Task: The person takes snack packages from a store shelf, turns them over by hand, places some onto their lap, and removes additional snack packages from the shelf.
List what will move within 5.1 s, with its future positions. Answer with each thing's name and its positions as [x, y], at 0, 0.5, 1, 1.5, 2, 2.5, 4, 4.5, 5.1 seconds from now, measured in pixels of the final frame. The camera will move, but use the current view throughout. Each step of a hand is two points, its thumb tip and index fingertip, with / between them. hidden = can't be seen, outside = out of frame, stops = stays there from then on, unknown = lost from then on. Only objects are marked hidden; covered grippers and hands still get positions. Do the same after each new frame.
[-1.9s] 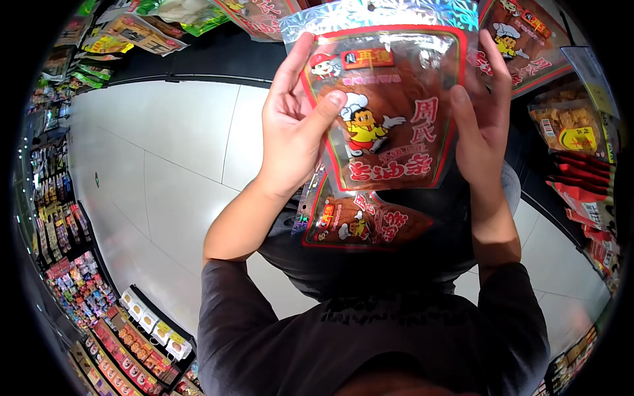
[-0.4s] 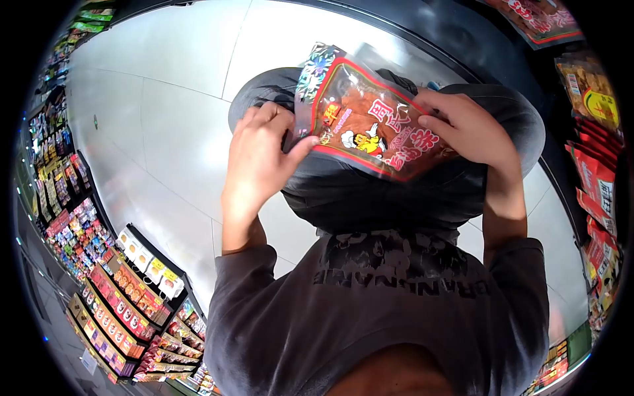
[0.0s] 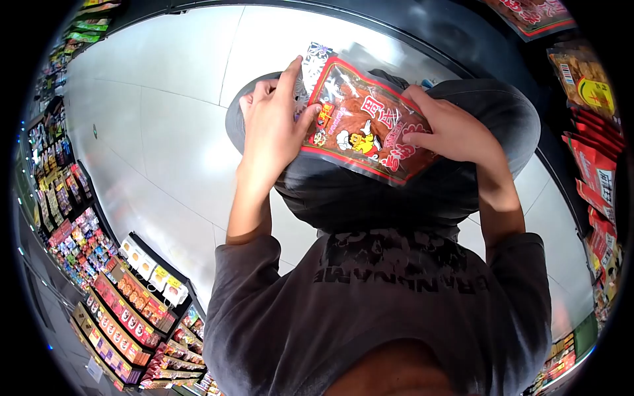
red-bordered clear snack packet: [365, 123] [382, 141] stops
red-bordered clear snack packet: [533, 14] [533, 14] [533, 14] [533, 14] outside [487, 7] [400, 24] [393, 24] [395, 21]
left hand: [314, 105]/[299, 66] [309, 139]/[282, 72] [329, 99]/[340, 71] [451, 15]/outside unknown
right hand: [410, 126]/[407, 97] [427, 122]/[403, 88] [423, 124]/[386, 79] unknown

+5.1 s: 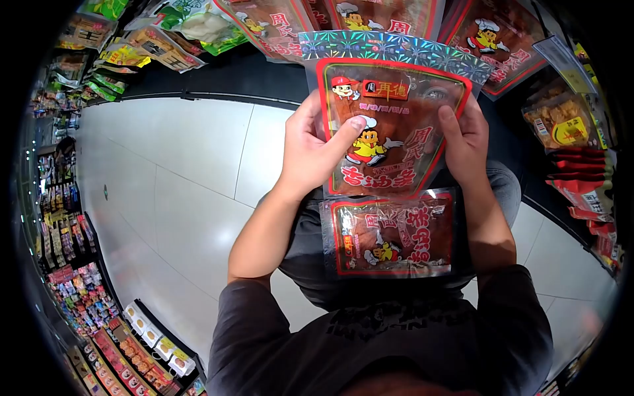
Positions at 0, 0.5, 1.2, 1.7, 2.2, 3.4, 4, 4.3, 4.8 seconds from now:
left hand: [362, 119]/[349, 84] [366, 119]/[345, 70] [369, 125]/[348, 74] stops
right hand: [440, 108]/[434, 82] [441, 110]/[466, 73] [444, 111]/[461, 74] stops

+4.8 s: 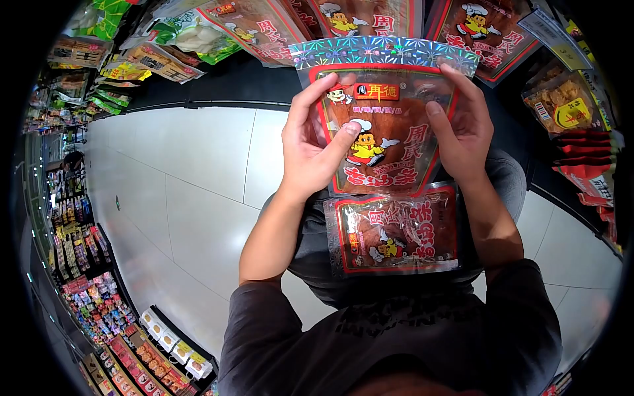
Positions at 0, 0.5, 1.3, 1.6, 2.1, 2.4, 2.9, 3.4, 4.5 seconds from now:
red-bordered clear snack packet: [381, 121] [381, 121] [382, 120] [382, 120] [361, 105] [372, 151] [403, 228] [407, 236] [400, 236]
red-bordered clear snack packet: [480, 27] [480, 27] [480, 27] [480, 27] [480, 27] hidden hidden hidden [507, 21]

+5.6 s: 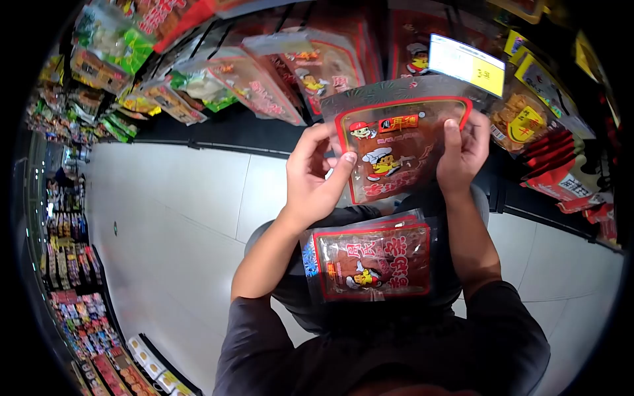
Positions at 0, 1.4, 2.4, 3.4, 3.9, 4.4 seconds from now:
red-bordered clear snack packet: [398, 141] [350, 157] stops
left hand: [352, 155]/[344, 126] [324, 163]/[314, 130] [326, 163]/[317, 132] stops
right hand: [442, 121]/[451, 114] [377, 145]/[382, 113] stops

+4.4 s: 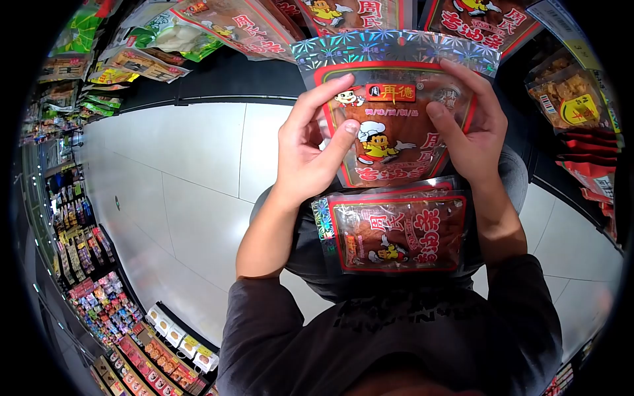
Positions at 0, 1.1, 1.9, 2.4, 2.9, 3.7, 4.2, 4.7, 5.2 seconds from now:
red-bordered clear snack packet: [394, 115] [394, 114] [393, 115] [393, 114] [393, 114] [409, 101] [351, 100] [348, 146] [369, 192]
right hand: [431, 103]/[443, 60] [430, 103]/[442, 62] [431, 98]/[439, 60] [431, 99]/[438, 61] [431, 100]/[438, 61] [423, 119]/[414, 80] [439, 87]/[445, 58] [428, 152]/[418, 99] [431, 205]/[433, 193]

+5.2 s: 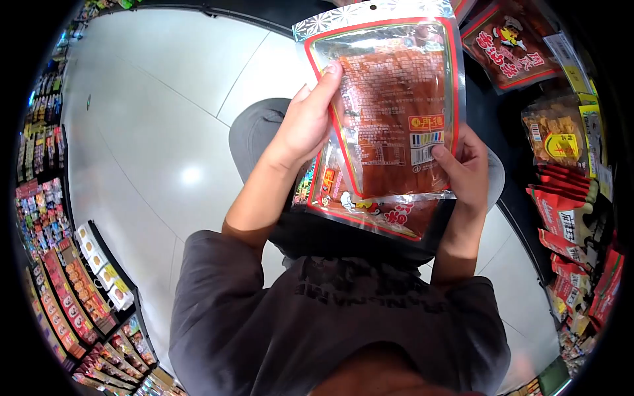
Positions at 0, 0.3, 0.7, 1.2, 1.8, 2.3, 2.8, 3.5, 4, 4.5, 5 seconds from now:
red-bordered clear snack packet: [391, 104] [389, 121] [392, 122] [388, 123] [379, 117] [388, 114] [445, 141] [375, 188] stops
red-bordered clear snack packet: [510, 44] [510, 44] [510, 44] [510, 44] [510, 44] [510, 44] [510, 44] [510, 44] [510, 44] [524, 39] [515, 57]
left hand: [331, 58]/[366, 62] [327, 78]/[360, 82] [340, 82]/[364, 83] [340, 106]/[360, 89] [330, 96]/[351, 77] [328, 92]/[351, 77] [332, 113]/[298, 57] [305, 183]/[287, 184] [479, 108]/[481, 96] [510, 36]/outside [502, 43]/[500, 36]
right hand: [435, 142]/[439, 133] [427, 159]/[431, 150] [426, 154]/[430, 147] [426, 158]/[430, 135] [403, 200]/[416, 147] [402, 198]/[408, 152] [479, 201]/[479, 177] [425, 212]/[440, 211] [525, 107]/[533, 98] [529, 69]/[551, 79] [522, 76]/[542, 82]

